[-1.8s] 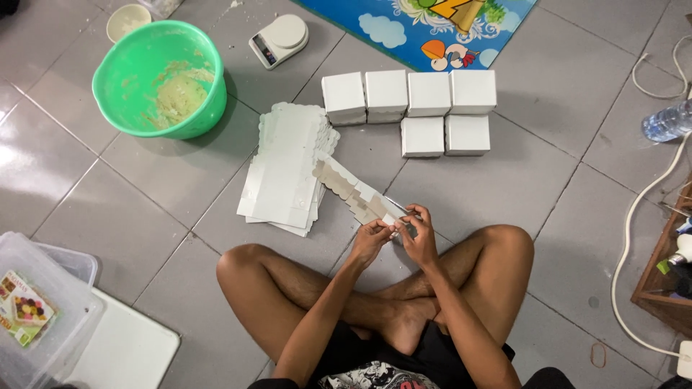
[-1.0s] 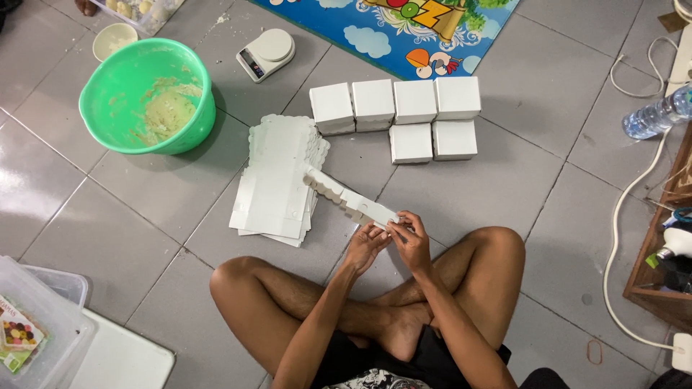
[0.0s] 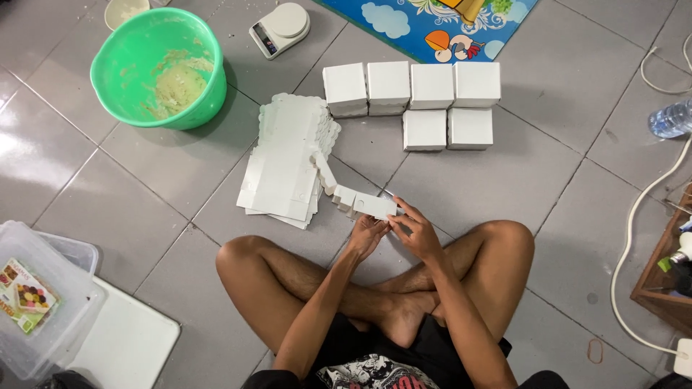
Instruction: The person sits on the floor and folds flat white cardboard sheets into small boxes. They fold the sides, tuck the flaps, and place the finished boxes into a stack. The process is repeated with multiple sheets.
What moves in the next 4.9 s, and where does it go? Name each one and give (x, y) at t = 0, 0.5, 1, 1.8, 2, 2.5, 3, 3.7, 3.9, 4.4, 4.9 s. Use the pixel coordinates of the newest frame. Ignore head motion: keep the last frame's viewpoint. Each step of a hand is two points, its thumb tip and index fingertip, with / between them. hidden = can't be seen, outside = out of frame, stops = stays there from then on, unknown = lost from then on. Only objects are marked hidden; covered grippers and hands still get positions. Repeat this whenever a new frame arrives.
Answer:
white cardboard box blank: (350, 197) (350, 198) (354, 205) (368, 206) (374, 205) (356, 221) (350, 220) (360, 220) (362, 220) (364, 221) (368, 225)
left hand: (389, 223)/(385, 205) (389, 220)/(387, 210) (388, 217)/(383, 207) (396, 207)/(398, 207) (405, 202)/(403, 204) (397, 205)/(399, 203) (385, 216)/(384, 213) (390, 217)/(389, 215) (388, 215)/(388, 215) (394, 215)/(394, 217) (395, 218)/(393, 217)
right hand: (390, 221)/(387, 218) (393, 217)/(390, 214) (389, 221)/(389, 219) (399, 224)/(402, 201) (409, 220)/(406, 206) (405, 213)/(409, 210) (390, 223)/(396, 211) (396, 218)/(397, 217) stops

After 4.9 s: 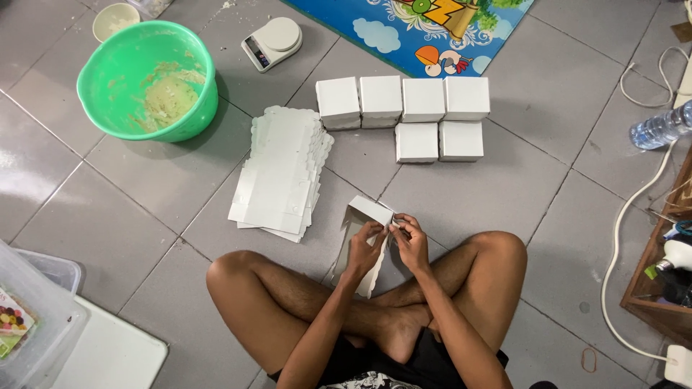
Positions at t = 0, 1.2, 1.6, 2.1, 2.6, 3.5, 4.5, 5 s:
white cardboard box blank: (359, 238) (359, 239) (357, 242) (365, 219) (364, 197) (375, 210) (366, 214) (360, 214)
left hand: (386, 230)/(384, 229) (385, 230)/(386, 232) (379, 229)/(382, 229) (371, 205)/(375, 200) (369, 182)/(371, 175) (347, 219)/(356, 217) (361, 226)/(359, 221) (380, 233)/(369, 230)
right hand: (390, 225)/(391, 228) (394, 232)/(398, 236) (388, 231)/(391, 232) (379, 208)/(380, 207) (367, 205)/(368, 184) (397, 194)/(402, 176) (383, 216)/(395, 214) (376, 200)/(386, 202)

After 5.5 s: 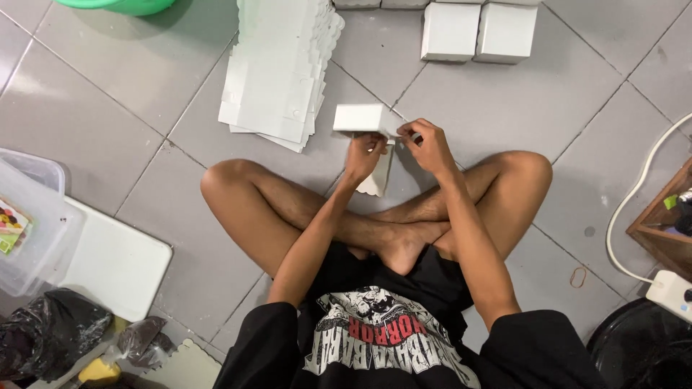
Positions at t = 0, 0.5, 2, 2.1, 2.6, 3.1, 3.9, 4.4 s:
right hand: (400, 135)/(400, 132) (403, 133)/(404, 135) (399, 134)/(395, 133) (397, 135)/(395, 134) (393, 138)/(391, 140) (390, 146)/(396, 139) (385, 152)/(394, 132) (386, 155)/(397, 129)

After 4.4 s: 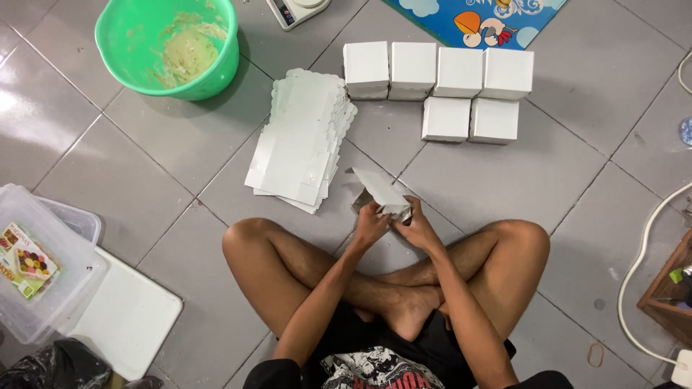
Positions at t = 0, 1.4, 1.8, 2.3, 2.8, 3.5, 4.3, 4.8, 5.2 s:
white cardboard box blank: (381, 194) (374, 206) (376, 198) (373, 212) (379, 207) (372, 207) (369, 208) (375, 205) (384, 189)
left hand: (390, 217)/(390, 203) (394, 204)/(396, 198) (399, 203)/(401, 204) (392, 206)/(389, 206) (398, 204)/(399, 207) (392, 206)/(389, 200) (396, 206)/(394, 200) (396, 203)/(395, 210) (404, 219)/(403, 205)
right hand: (393, 219)/(403, 197) (401, 205)/(403, 214) (406, 199)/(405, 209) (403, 198)/(408, 210) (407, 202)/(408, 208) (402, 203)/(403, 206) (397, 207)/(395, 198) (398, 206)/(399, 195) (400, 205)/(405, 196)

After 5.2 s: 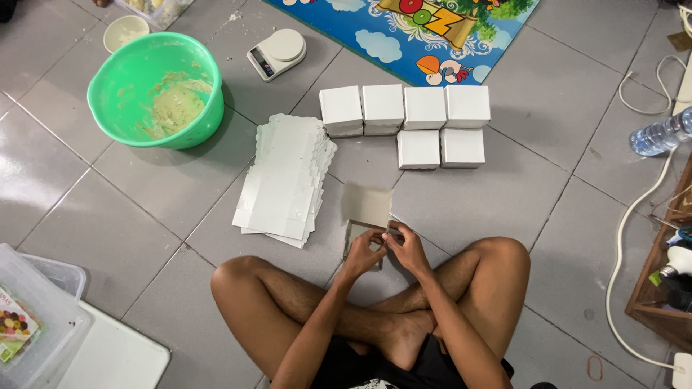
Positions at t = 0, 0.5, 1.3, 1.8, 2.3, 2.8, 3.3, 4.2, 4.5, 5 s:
white cardboard box blank: (367, 219) (377, 219) (364, 222) (365, 211) (364, 218) (363, 219) (367, 217) (356, 228) (356, 229) (361, 221)
left hand: (388, 247)/(386, 233) (379, 248)/(388, 241) (384, 247)/(378, 234) (376, 233)/(375, 232) (383, 237)/(377, 239) (386, 237)/(385, 238) (382, 238)/(385, 238) (380, 240)/(374, 240) (379, 239)/(377, 238) (381, 230)/(382, 229)
right hand: (382, 233)/(387, 225) (403, 225)/(413, 226) (383, 235)/(388, 236) (385, 233)/(385, 235) (387, 235)/(387, 233) (387, 237)/(388, 234) (386, 234)/(388, 233) (383, 236)/(384, 237) (384, 236)/(385, 237) (385, 229)/(388, 229)

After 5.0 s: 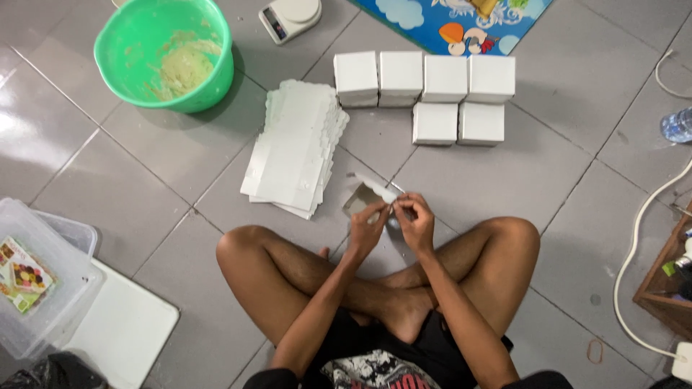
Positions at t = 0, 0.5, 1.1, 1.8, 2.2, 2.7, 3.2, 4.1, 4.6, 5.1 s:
white cardboard box blank: (370, 196) (380, 166) (378, 199) (367, 207) (365, 216) (368, 218) (381, 158) (361, 162) (358, 162) (351, 182)
left hand: (390, 207)/(391, 206) (388, 180)/(388, 173) (386, 199)/(385, 193) (383, 206)/(382, 200) (384, 208)/(387, 207) (387, 209)/(388, 207) (396, 209)/(400, 206) (399, 212)/(395, 204) (390, 201)/(388, 201) (389, 202)/(389, 199)
right hand: (394, 205)/(397, 206) (396, 178)/(398, 175) (388, 197)/(391, 195) (383, 204)/(386, 203) (384, 211)/(392, 206) (391, 208)/(393, 208) (417, 193)/(422, 178) (386, 198)/(398, 197) (393, 190)/(393, 191) (395, 195)/(395, 196)

